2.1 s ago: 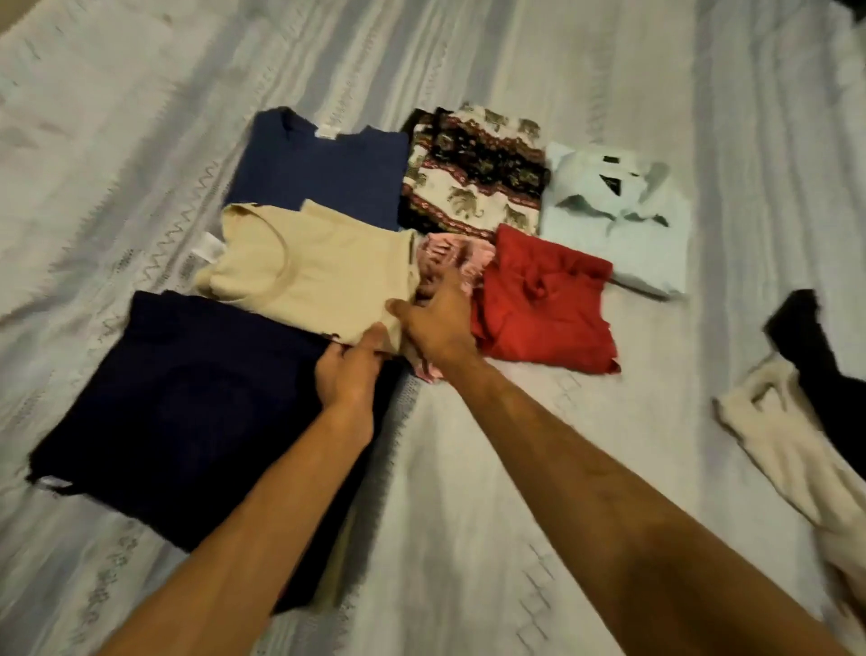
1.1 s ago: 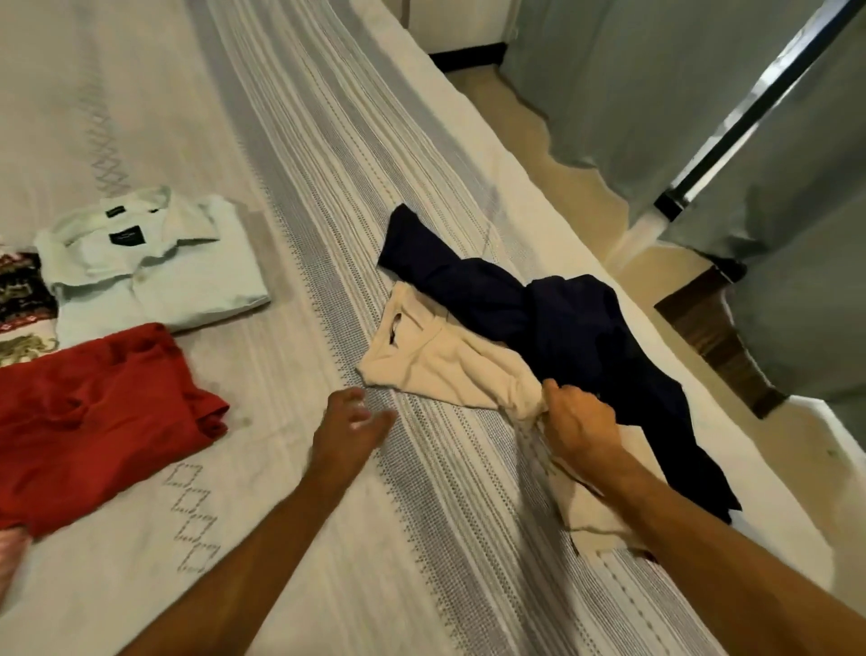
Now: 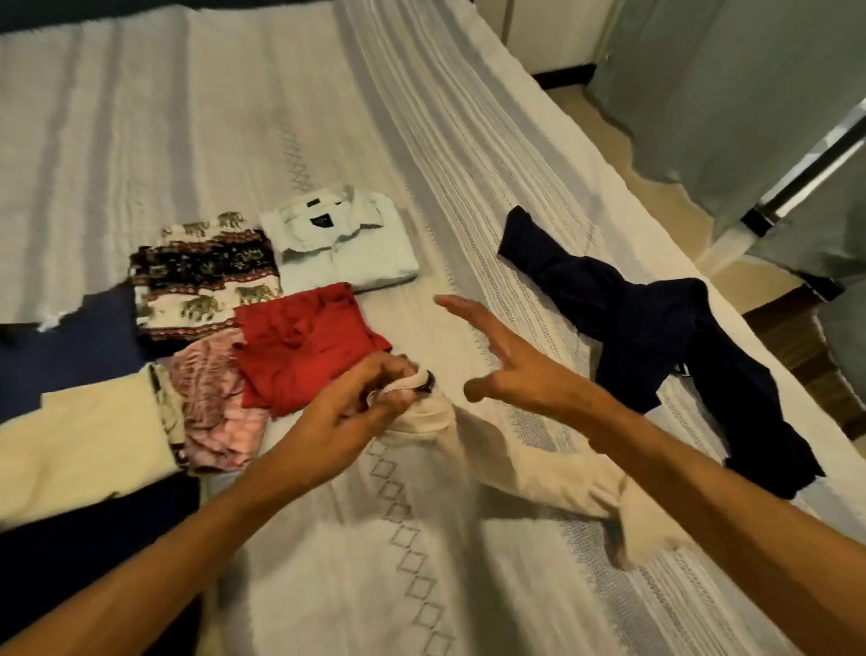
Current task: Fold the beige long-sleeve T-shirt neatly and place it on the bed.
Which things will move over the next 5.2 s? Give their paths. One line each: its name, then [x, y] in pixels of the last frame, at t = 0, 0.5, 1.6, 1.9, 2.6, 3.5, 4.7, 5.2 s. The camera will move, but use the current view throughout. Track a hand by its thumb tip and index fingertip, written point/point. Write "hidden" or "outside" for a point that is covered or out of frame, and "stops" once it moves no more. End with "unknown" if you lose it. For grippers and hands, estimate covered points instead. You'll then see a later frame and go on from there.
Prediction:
beige T-shirt: [521, 467] [165, 283] hidden [595, 55] [676, 86] [483, 559] [451, 497] [446, 502]

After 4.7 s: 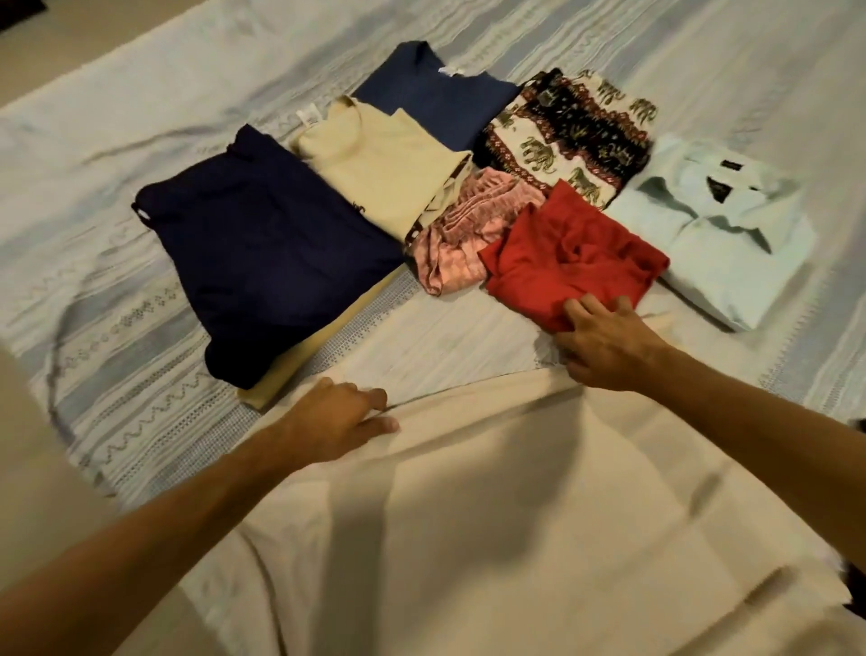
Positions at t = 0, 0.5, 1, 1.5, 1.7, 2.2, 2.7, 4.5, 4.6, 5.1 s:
beige T-shirt: [514, 521] [522, 532] outside hidden hidden hidden [468, 587] outside outside [575, 632]
left hand: [403, 420]/[380, 417] [334, 393]/[319, 387] outside unknown
right hand: [566, 363]/[562, 347] [653, 337]/[660, 342] outside unknown

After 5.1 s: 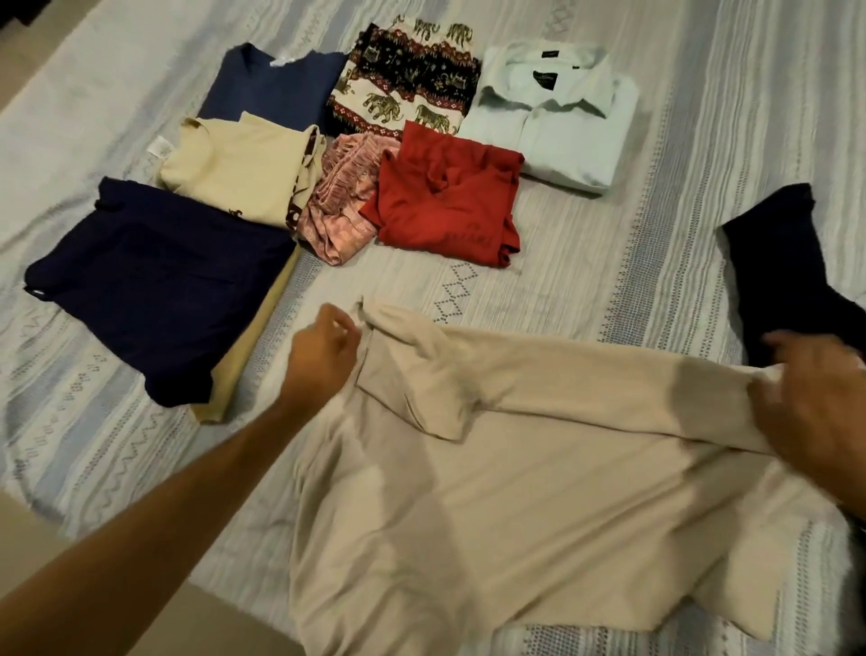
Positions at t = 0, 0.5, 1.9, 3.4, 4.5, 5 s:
beige T-shirt: [541, 480] [534, 461] [532, 464] [517, 464] [543, 462] [525, 476]
left hand: [355, 330]/[345, 327] [379, 365]/[360, 377] [384, 335]/[379, 339] [368, 329]/[371, 321] [495, 579]/[492, 534] [457, 635]/[490, 614]
right hand: [686, 366]/[700, 344] [447, 419]/[453, 436] [504, 412]/[506, 407] [708, 440]/[709, 451] outside/[713, 624] outside/[775, 621]

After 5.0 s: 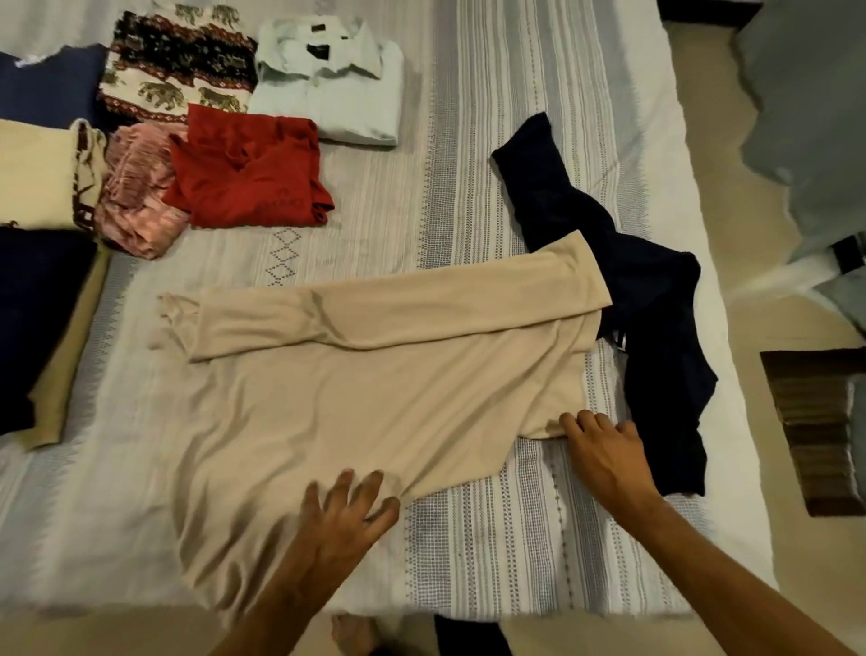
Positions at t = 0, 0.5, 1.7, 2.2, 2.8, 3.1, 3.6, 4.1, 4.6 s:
beige T-shirt: [379, 392] [412, 394] [405, 350] [403, 355] [414, 354] [421, 359] [384, 372] [358, 350] [368, 360]
left hand: [348, 538]/[374, 512] [337, 533]/[347, 503] [335, 381]/[319, 400] [354, 353]/[355, 330] [333, 355]/[333, 339] [159, 465]/[162, 473] [245, 471]/[252, 475] [146, 415]/[168, 408] [194, 432]/[173, 457]
right hand: [587, 454]/[577, 430] [677, 462]/[669, 447] [612, 328]/[625, 363] [589, 299]/[603, 307] [584, 338]/[595, 316] [416, 435]/[404, 430] [288, 425]/[311, 431] [277, 341]/[267, 356] [317, 369]/[325, 348]

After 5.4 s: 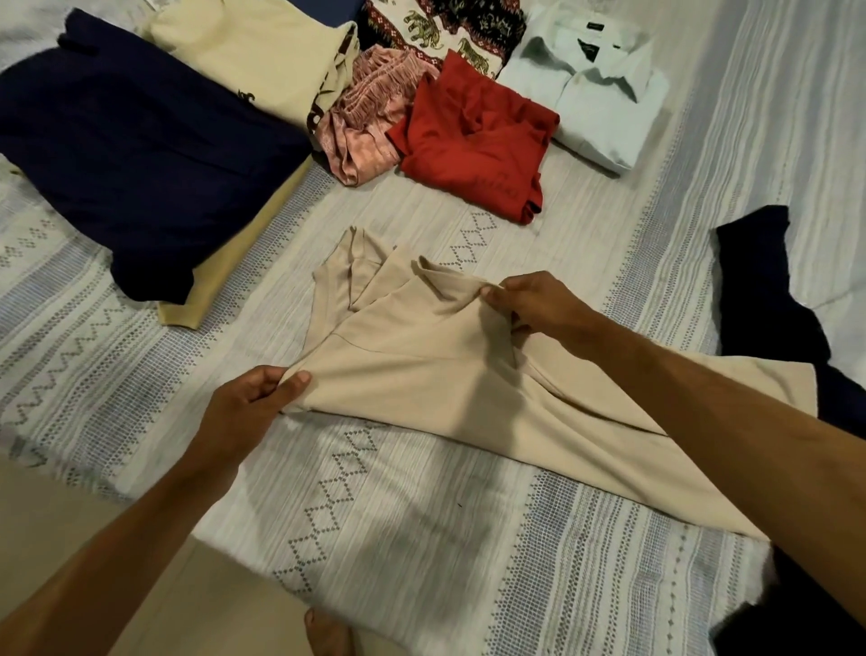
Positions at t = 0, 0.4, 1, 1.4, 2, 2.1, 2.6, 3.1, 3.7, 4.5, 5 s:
beige T-shirt: [548, 385] [556, 396] [546, 396] [554, 394] [554, 395] [553, 393] [572, 400] [557, 395] [575, 401] [598, 397] [607, 390]
left hand: [306, 375]/[302, 380] [376, 408]/[377, 375] [350, 390]/[365, 382] [376, 360]/[354, 361] [413, 369]/[410, 337] [420, 372]/[414, 350] [463, 417]/[476, 365] [414, 439]/[447, 396] [559, 406]/[543, 393] [652, 440]/[639, 408] [636, 404]/[627, 403]
right hand: [481, 289]/[506, 317] [460, 319]/[470, 321] [458, 444]/[439, 433] [451, 442]/[438, 424] [557, 405]/[568, 403] [557, 407]/[569, 404] [510, 479]/[527, 422] [602, 519]/[578, 462] [795, 497]/[808, 491] [849, 458]/[832, 475] [800, 440]/[797, 460]

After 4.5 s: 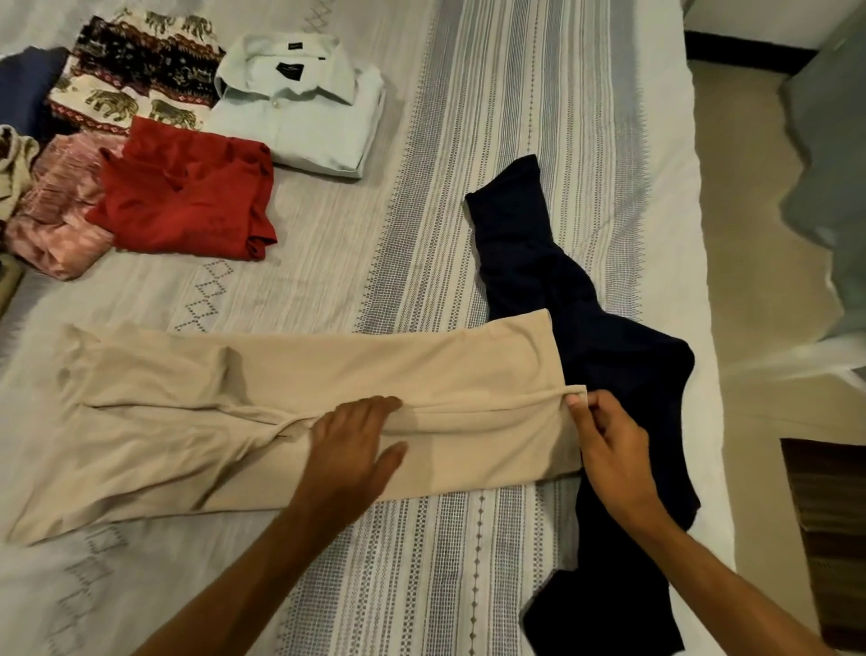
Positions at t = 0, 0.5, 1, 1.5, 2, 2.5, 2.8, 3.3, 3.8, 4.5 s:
beige T-shirt: [311, 419] [316, 410] [306, 416] [309, 418] [314, 417] [223, 417] [203, 423] [193, 425] [230, 423] [204, 424]
left hand: [402, 439]/[396, 408] [385, 406]/[380, 408] [436, 489]/[430, 449] [366, 523]/[377, 511] [429, 484]/[413, 422] [272, 395]/[322, 393] [167, 393]/[242, 395] [171, 391]/[244, 392] [232, 407]/[237, 433] [241, 420]/[251, 394]
right hand: [577, 397]/[575, 418] [546, 391]/[558, 409] [530, 383]/[564, 384] [553, 432]/[555, 442] [528, 385]/[548, 410] [316, 386]/[339, 375] [215, 418]/[242, 403] [273, 393]/[293, 367] [381, 391]/[387, 418] [262, 380]/[274, 367]

